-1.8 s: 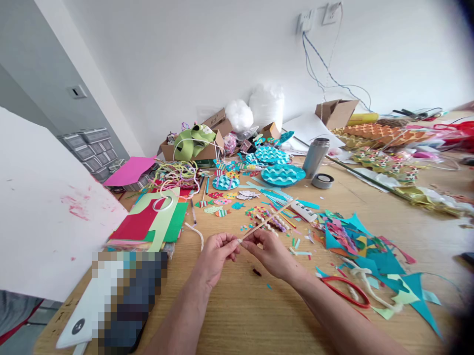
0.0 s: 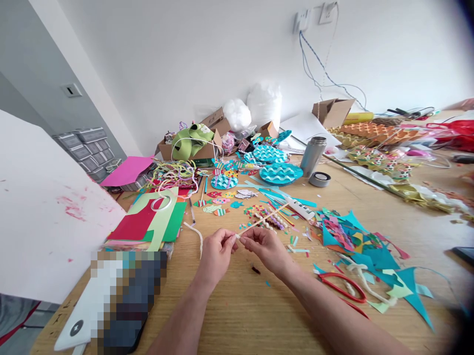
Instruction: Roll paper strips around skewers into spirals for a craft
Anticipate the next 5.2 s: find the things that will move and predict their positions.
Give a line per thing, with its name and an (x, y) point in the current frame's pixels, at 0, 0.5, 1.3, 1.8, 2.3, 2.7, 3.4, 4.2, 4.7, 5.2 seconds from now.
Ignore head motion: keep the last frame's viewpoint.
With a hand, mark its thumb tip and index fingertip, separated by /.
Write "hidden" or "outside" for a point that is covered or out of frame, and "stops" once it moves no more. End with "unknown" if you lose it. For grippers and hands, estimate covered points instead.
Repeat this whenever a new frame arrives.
left hand: (237, 236)/(238, 240) (238, 241)/(236, 247) (238, 239)/(240, 239) (233, 237)/(237, 239) (239, 239)/(239, 243) (237, 244)/(238, 248) (240, 240)/(239, 230) (238, 238)/(241, 243) (239, 244)/(241, 250) (241, 239)/(244, 238)

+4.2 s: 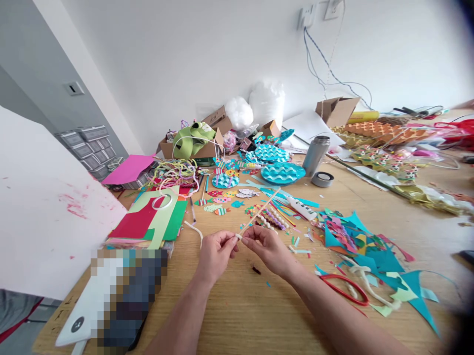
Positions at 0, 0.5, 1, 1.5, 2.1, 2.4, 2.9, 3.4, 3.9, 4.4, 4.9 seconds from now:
right hand: (241, 237)/(245, 244) (244, 240)/(244, 246) (242, 236)/(243, 241) (241, 238)/(244, 243) (243, 243)/(246, 245) (244, 245)/(245, 248) (241, 237)/(245, 245) (242, 237)/(244, 244) (243, 238)/(246, 244) (247, 239)/(244, 244) (248, 227)/(244, 240)

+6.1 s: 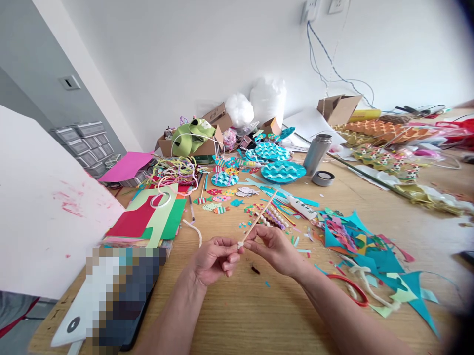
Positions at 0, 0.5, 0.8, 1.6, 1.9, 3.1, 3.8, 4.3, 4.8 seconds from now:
cream craft strip: (240, 245) (240, 238) (240, 235) (239, 239) (238, 243) (238, 235) (238, 243) (240, 237) (239, 234)
left hand: (239, 249)/(243, 253) (242, 241)/(242, 236) (234, 235)/(237, 236) (241, 242)/(244, 245) (238, 246)/(242, 249) (235, 236)/(240, 237) (237, 245)/(242, 249) (243, 240)/(242, 233) (236, 238)/(239, 237)
right hand: (244, 243)/(245, 248) (243, 237)/(244, 242) (252, 223)/(246, 241) (243, 237)/(246, 245) (242, 241)/(245, 246) (243, 235)/(245, 242) (244, 238)/(247, 245) (245, 234)/(247, 241) (244, 232)/(245, 241)

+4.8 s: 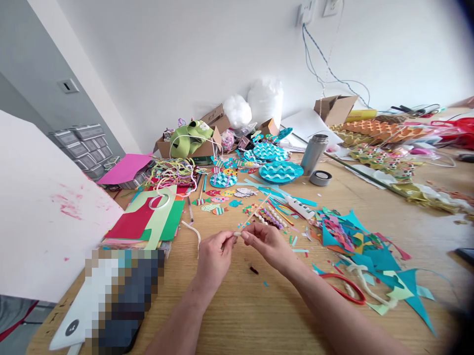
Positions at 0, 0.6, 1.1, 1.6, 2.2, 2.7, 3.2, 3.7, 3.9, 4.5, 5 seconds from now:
cream craft strip: (237, 235) (233, 247) (233, 248) (231, 244) (235, 245) (236, 242) (235, 238) (239, 240) stops
left hand: (234, 238)/(238, 237) (240, 241)/(243, 247) (238, 243)/(242, 245) (235, 237)/(236, 243) (238, 243)/(239, 250) (237, 237)/(239, 248) (235, 235)/(235, 244) (240, 238)/(240, 248) (241, 237)/(241, 248) (244, 238)/(243, 252) (244, 237)/(243, 252)

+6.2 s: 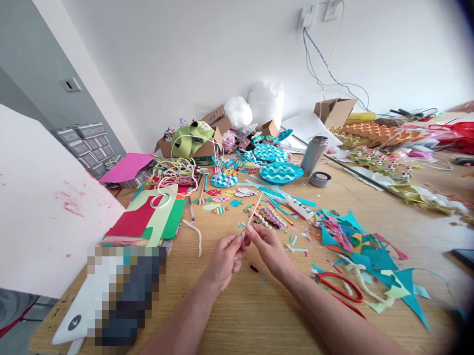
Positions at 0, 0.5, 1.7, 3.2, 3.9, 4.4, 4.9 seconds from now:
wooden skewer: (245, 231) (246, 236) (247, 234) (241, 248) (212, 271) stops
cream craft strip: (241, 243) (239, 252) (244, 237) (210, 230) (228, 232) stops
left hand: (246, 235)/(244, 249) (244, 235)/(252, 249) (245, 235)/(247, 249) (206, 215)/(222, 222) (233, 229)/(232, 218) (232, 228)/(234, 229) (234, 231)/(234, 226)
right hand: (247, 227)/(245, 243) (247, 227)/(252, 242) (250, 223)/(251, 236) (242, 231)/(243, 242) (230, 247)/(231, 248) (236, 238)/(240, 249) (233, 244)/(236, 253)

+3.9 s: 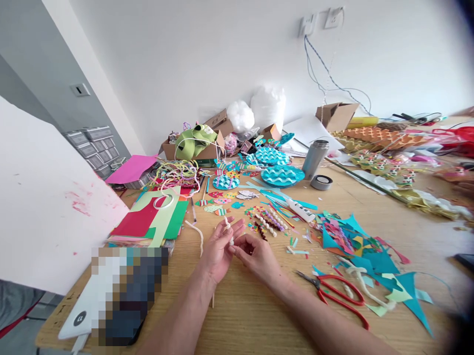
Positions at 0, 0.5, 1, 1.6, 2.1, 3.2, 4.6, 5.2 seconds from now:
cream craft strip: (230, 233) (233, 233) (232, 234) (231, 235) (230, 237) (226, 240) (239, 242) (244, 245)
left hand: (234, 230)/(234, 219) (234, 229)/(235, 230) (235, 231)/(236, 227) (234, 230)/(232, 236) (236, 230)/(231, 238) (230, 228)/(226, 235) (243, 244)/(244, 249) (250, 254)/(246, 256)
right hand: (231, 247)/(232, 248) (238, 238)/(241, 249) (234, 244)/(237, 253) (236, 248)/(235, 256) (235, 249)/(237, 257) (229, 248)/(234, 260) (243, 232)/(243, 237) (245, 231)/(247, 237)

